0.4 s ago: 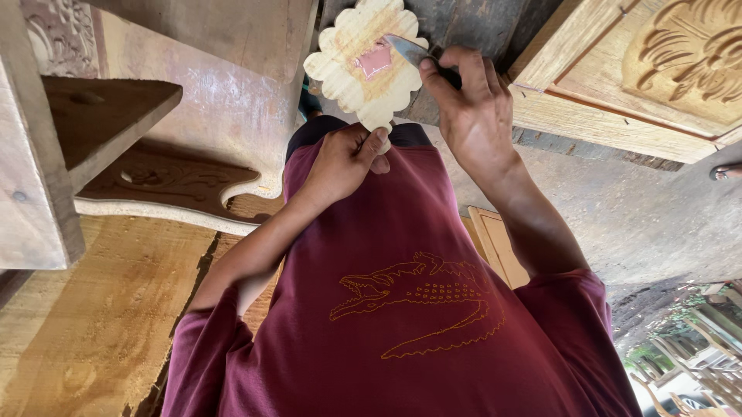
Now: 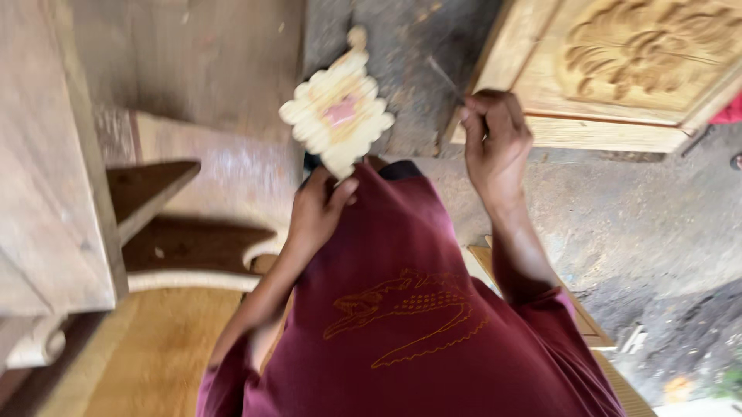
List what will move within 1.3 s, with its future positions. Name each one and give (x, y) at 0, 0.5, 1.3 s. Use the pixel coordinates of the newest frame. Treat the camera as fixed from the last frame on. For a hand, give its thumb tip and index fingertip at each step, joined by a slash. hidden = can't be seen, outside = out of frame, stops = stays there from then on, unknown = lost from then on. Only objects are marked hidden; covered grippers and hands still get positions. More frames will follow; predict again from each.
scalloped wooden palette with pink putty: (339, 111) (364, 89) (396, 75)
small metal putty knife: (452, 86) (553, 154) (693, 160)
left hand: (350, 179)/(345, 179) (311, 124)/(312, 126) (365, 106)/(334, 83)
right hand: (463, 109)/(467, 105) (550, 166)/(559, 155) (694, 142)/(685, 152)

